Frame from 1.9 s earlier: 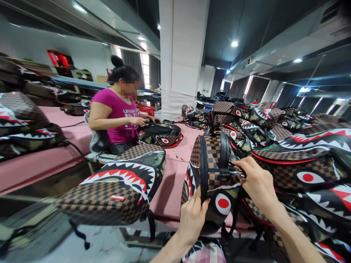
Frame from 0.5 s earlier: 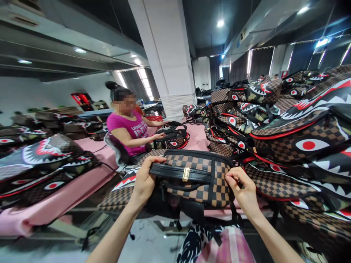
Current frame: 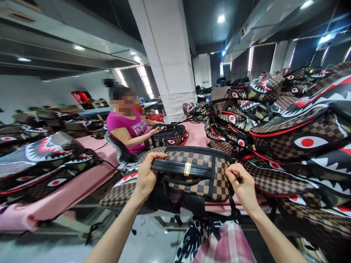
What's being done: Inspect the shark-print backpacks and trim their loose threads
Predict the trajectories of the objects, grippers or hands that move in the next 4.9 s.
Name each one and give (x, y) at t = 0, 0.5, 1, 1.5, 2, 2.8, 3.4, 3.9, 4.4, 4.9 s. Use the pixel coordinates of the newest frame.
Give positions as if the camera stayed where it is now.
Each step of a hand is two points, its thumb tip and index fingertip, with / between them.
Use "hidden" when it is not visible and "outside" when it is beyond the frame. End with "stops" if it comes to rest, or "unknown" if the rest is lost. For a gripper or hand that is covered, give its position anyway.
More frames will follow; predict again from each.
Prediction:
checkered shark-print backpack: (191, 175) (193, 177) (196, 177) (200, 160) (195, 164) (196, 161) (193, 162) (195, 164) (191, 168) (195, 164)
small black thread snips: (238, 178) (239, 179) (244, 168) (200, 176) (207, 167) (233, 159) (235, 140) (219, 130) (198, 130) (202, 124)
left hand: (161, 162)/(164, 158) (160, 165)/(163, 162) (168, 164)/(173, 158) (187, 145)/(189, 138) (181, 146)/(184, 141) (214, 163)/(210, 151) (210, 167)/(207, 152) (209, 165)/(203, 143) (177, 157)/(184, 150) (186, 140)/(180, 142)
right hand: (228, 171)/(227, 176) (229, 174)/(227, 178) (236, 163)/(235, 167) (200, 166)/(202, 164) (213, 163)/(210, 164) (236, 157)/(233, 156) (221, 136)/(220, 137) (205, 137)/(207, 137) (188, 134)/(195, 138) (194, 130)/(200, 132)

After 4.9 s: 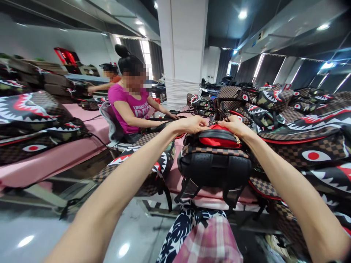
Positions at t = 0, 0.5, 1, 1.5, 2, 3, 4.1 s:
checkered shark-print backpack: (215, 157) (219, 156) (221, 157) (223, 157) (224, 156) (223, 157) (226, 210)
small black thread snips: (227, 120) (238, 121) (235, 124) (237, 125) (244, 135) (258, 155) (261, 155)
left hand: (212, 132)/(204, 133) (212, 125)/(207, 133) (234, 168)/(233, 160) (234, 167)/(233, 165) (244, 143)/(245, 139) (219, 156)/(220, 156) (218, 147)/(221, 147)
right hand: (217, 123)/(222, 127) (228, 127)/(237, 130) (225, 129)/(235, 133) (225, 130)/(229, 134) (248, 162)/(250, 171) (246, 156)/(241, 151) (247, 149)/(248, 154)

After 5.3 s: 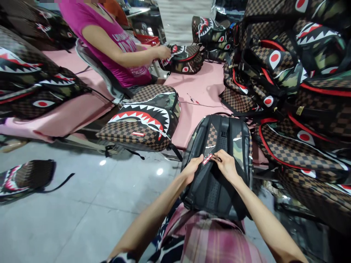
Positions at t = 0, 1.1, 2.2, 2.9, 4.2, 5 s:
small black thread snips: (216, 159) (217, 159) (208, 151) (218, 153) (208, 143) (214, 160)
left hand: (205, 156)/(210, 162) (207, 162)/(209, 160) (200, 166)/(201, 161) (194, 154)/(200, 162) (192, 153)/(195, 158) (200, 159)/(195, 168)
right hand: (212, 158)/(211, 159) (220, 160)/(220, 159) (203, 153)/(204, 157) (214, 154)/(211, 153) (209, 147)/(207, 146) (211, 157)/(211, 160)

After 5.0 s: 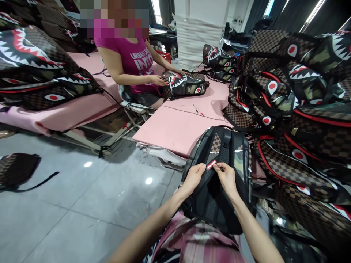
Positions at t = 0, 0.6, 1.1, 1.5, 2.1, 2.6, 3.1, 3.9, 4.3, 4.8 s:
small black thread snips: (219, 168) (220, 181) (224, 170) (225, 175) (221, 177) (220, 179) (224, 177) (262, 208) (260, 208) (269, 207)
left hand: (207, 165)/(202, 174) (208, 178)/(213, 172) (217, 177)/(221, 170) (218, 178)/(221, 171) (216, 181)/(219, 173) (210, 179)/(214, 174) (213, 182)/(217, 177) (193, 191)/(198, 195) (221, 203)/(224, 197) (258, 252)/(271, 251)
right hand: (216, 165)/(216, 167) (217, 183)/(220, 175) (227, 175)/(226, 171) (227, 176)/(225, 172) (220, 176)/(219, 169) (214, 181)/(210, 176) (220, 177)/(216, 173) (249, 205)/(246, 201) (248, 205)/(245, 202) (258, 203)/(253, 199)

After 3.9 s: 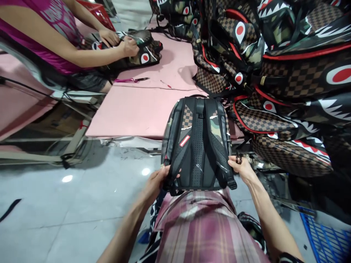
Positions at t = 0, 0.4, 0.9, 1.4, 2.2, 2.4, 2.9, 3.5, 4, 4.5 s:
checkered shark-print backpack: (197, 144) (198, 143) (198, 142) (197, 142) (204, 136) (204, 130) stops
small black thread snips: (239, 159) (237, 160) (245, 157) (252, 154) (227, 106) (226, 102) (225, 107) (223, 105) (224, 106) (221, 106)
left hand: (168, 166)/(179, 168) (200, 168)/(202, 162) (236, 193)/(247, 188) (237, 200)/(245, 197) (215, 101)/(214, 104) (216, 98)/(220, 101) (219, 100)/(216, 103) stops
right hand: (227, 161)/(226, 159) (226, 161)/(225, 159) (236, 157)/(232, 155) (242, 154)/(239, 152) (220, 104)/(221, 109) (220, 101)/(222, 107) (225, 108)/(226, 105) (226, 106)/(226, 105) (226, 106)/(225, 106) (224, 106)/(223, 107)

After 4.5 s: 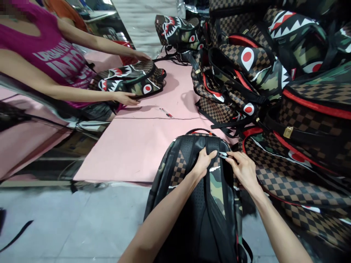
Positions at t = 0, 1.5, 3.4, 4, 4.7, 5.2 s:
checkered shark-print backpack: (195, 199) (195, 196) (198, 189) (197, 187) (195, 178) (195, 177)
small black thread snips: (224, 155) (231, 154) (240, 170) (213, 137) (197, 130) (194, 131)
left hand: (221, 152)/(218, 149) (183, 145)/(181, 147) (165, 167)/(163, 151) (183, 126)/(188, 121) (189, 132)/(190, 134) (189, 130)/(190, 132)
right hand: (229, 158)/(227, 156) (221, 152)/(225, 158) (228, 166)/(234, 156) (214, 138)/(221, 135) (198, 133)/(202, 132) (195, 133)/(199, 134)

